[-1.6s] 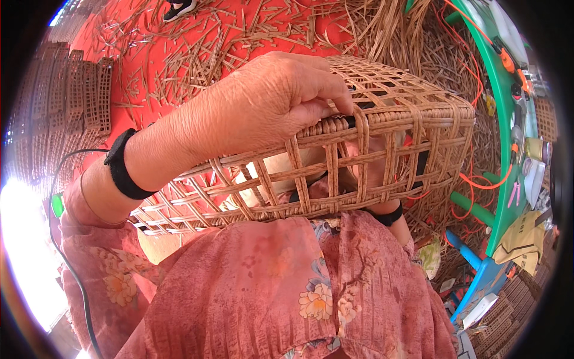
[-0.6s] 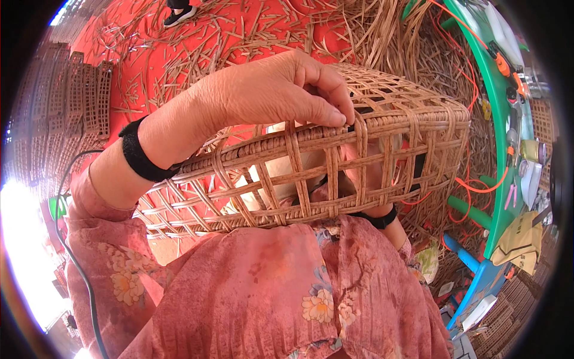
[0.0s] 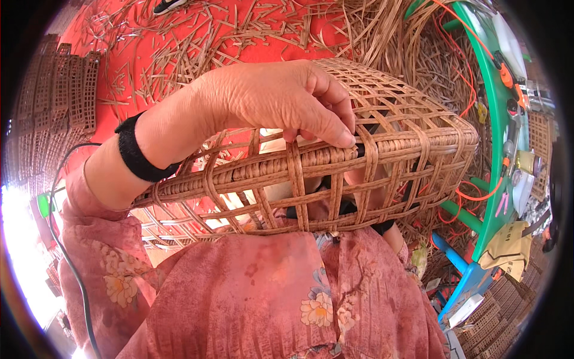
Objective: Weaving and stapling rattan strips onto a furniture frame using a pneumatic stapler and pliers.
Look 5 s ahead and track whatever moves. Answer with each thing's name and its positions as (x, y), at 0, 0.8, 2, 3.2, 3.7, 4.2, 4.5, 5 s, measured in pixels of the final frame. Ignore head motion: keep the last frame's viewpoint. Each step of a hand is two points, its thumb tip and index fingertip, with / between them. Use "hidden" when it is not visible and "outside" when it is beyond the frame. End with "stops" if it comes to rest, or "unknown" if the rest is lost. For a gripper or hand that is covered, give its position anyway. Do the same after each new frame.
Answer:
woven rattan furniture frame: (327, 162) (313, 138) (310, 151) (299, 152) (294, 150) (318, 147) (332, 139) (316, 141)
left hand: (345, 147)/(342, 139) (340, 116)/(338, 112) (350, 130)/(342, 128) (353, 124)/(350, 123) (352, 123)/(350, 125) (332, 116)/(329, 114) (333, 114)/(329, 114) (340, 118)/(334, 116)
right hand: (354, 155)/(339, 145) (361, 122)/(345, 108) (376, 147)/(352, 134) (376, 138)/(374, 129) (370, 136)/(370, 133) (350, 140)/(362, 142) (340, 143)/(357, 143) (540, 231)/(538, 146)

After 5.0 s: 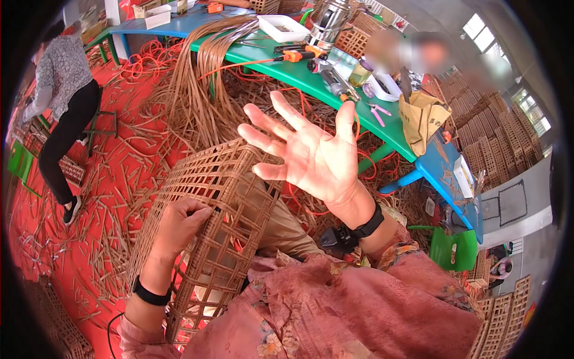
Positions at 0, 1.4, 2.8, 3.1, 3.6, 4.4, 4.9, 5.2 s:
woven rattan furniture frame: (211, 235) (207, 199) (197, 265) (197, 266) (200, 265) (227, 252) (221, 243) (218, 237)
gray pneumatic stapler: (332, 77) (333, 67) (232, 176) (227, 175) (216, 175) (214, 178) (221, 162) (277, 135)
left hand: (208, 212)/(207, 213) (204, 231)/(203, 231) (215, 220)/(211, 222) (217, 221)/(214, 220) (219, 219)/(220, 218) (247, 195)/(252, 194) (242, 191)/(246, 193) (231, 193)/(234, 197)
right hand: (350, 100)/(272, 94) (336, 77)/(338, 66) (276, 200)/(269, 183) (272, 201)/(266, 179) (253, 194)/(254, 173) (226, 177)/(255, 169) (235, 164)/(258, 154) (295, 135)/(315, 142)

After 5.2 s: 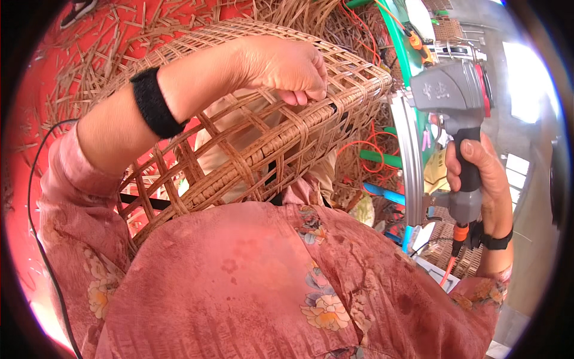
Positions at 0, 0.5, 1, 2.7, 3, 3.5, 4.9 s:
woven rattan furniture frame: (260, 126) (269, 116) (276, 112) (254, 102) (217, 33) outside outside
gray pneumatic stapler: (451, 121) (430, 129) (436, 90) (432, 94) (432, 94) (432, 94) hidden
left hand: (326, 97)/(318, 101) (288, 112)/(278, 93) (288, 111)/(280, 93) (256, 61)/(261, 28) outside unknown
right hand: (465, 143)/(450, 150) (428, 137)/(424, 131) (427, 89)/(430, 86) (314, 112)/(316, 104) (264, 49)/(262, 52) outside outside

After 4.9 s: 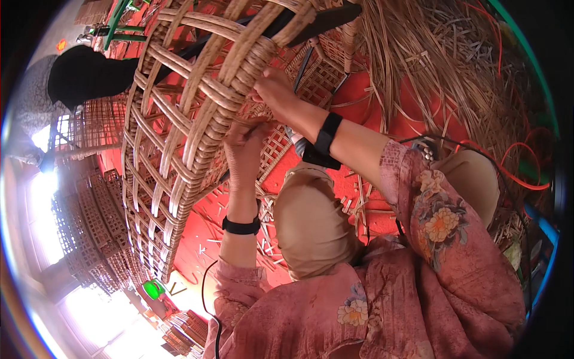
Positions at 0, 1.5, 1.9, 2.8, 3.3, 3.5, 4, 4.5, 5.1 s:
woven rattan furniture frame: (220, 117) (206, 115) (199, 113) (206, 110) (204, 110) (205, 108) (199, 110) (197, 110) (193, 108)
long thin rattan strip: hidden (320, 116) (303, 96) (315, 91) (303, 74) (284, 82) (277, 85) (281, 92) (330, 108)
left hand: (262, 126)/(264, 119) (233, 88)/(236, 93) (236, 92)/(239, 103) (256, 112)/(254, 107) (274, 106)/(269, 91) (277, 107)/(267, 91) (283, 107)/(268, 91) (284, 109)/(269, 92) (280, 106)/(263, 99)
right hand: (239, 78)/(247, 84) (253, 105)/(252, 94) (244, 96)/(241, 87) (284, 87)/(282, 94) (269, 90)/(271, 90) (268, 89)/(273, 86) (273, 91)/(278, 88) (278, 96)/(278, 91) (307, 109)/(306, 113)

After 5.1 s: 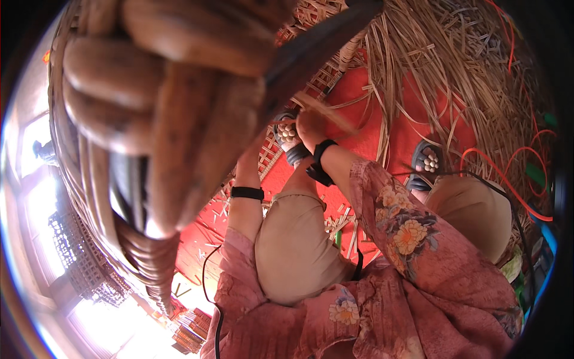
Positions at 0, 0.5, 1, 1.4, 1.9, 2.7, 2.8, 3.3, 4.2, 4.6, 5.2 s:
woven rattan furniture frame: (170, 126) (183, 130) (185, 137) (187, 119) (187, 132) (188, 120) (192, 116) (204, 117) (238, 132) (251, 125) (222, 128)
long thin rattan strip: (323, 109) (322, 148) (301, 157) (300, 155) (338, 138) (302, 154) (330, 136) (326, 181) hidden hidden hidden
left hand: (266, 113)/(246, 105) (270, 113)/(260, 108) (270, 114)/(258, 108) (272, 114)/(261, 108) (273, 113)/(257, 104) (274, 114)/(260, 105) (273, 113)/(257, 102) (273, 114)/(259, 104) (276, 115)/(254, 102) (278, 115)/(260, 104) (279, 160)/(263, 141)
right hand: (297, 113)/(297, 116) (373, 170)/(375, 172) (308, 124)/(318, 118) (289, 95)/(290, 93) (385, 207)/(386, 208) (319, 120)/(323, 119) (360, 170)/(364, 171) (335, 133)/(336, 124) (289, 91)/(292, 87) (361, 198)/(370, 199) (327, 24)/outside

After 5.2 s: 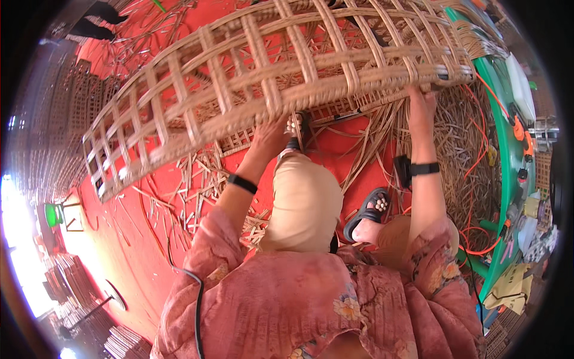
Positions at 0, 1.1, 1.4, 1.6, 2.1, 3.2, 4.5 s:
woven rattan furniture frame: (283, 81) (296, 99) (286, 109) (286, 97) (267, 86) (279, 93) (280, 66)
long thin rattan strip: hidden hidden (260, 147) (260, 147) (260, 147) (268, 71) (311, 245)
left hand: (287, 136)/(286, 114) (253, 152)/(257, 154) (257, 149)/(259, 150) (264, 133)/(265, 136) (233, 98)/(235, 101) (251, 58)/(241, 25) (271, 144)/(217, 100)
right hand: (405, 82)/(411, 70) (394, 73)/(410, 59) (379, 60)/(396, 55) (333, 115)/(336, 100) (313, 123)/(313, 115) (380, 80)/(367, 70) outside

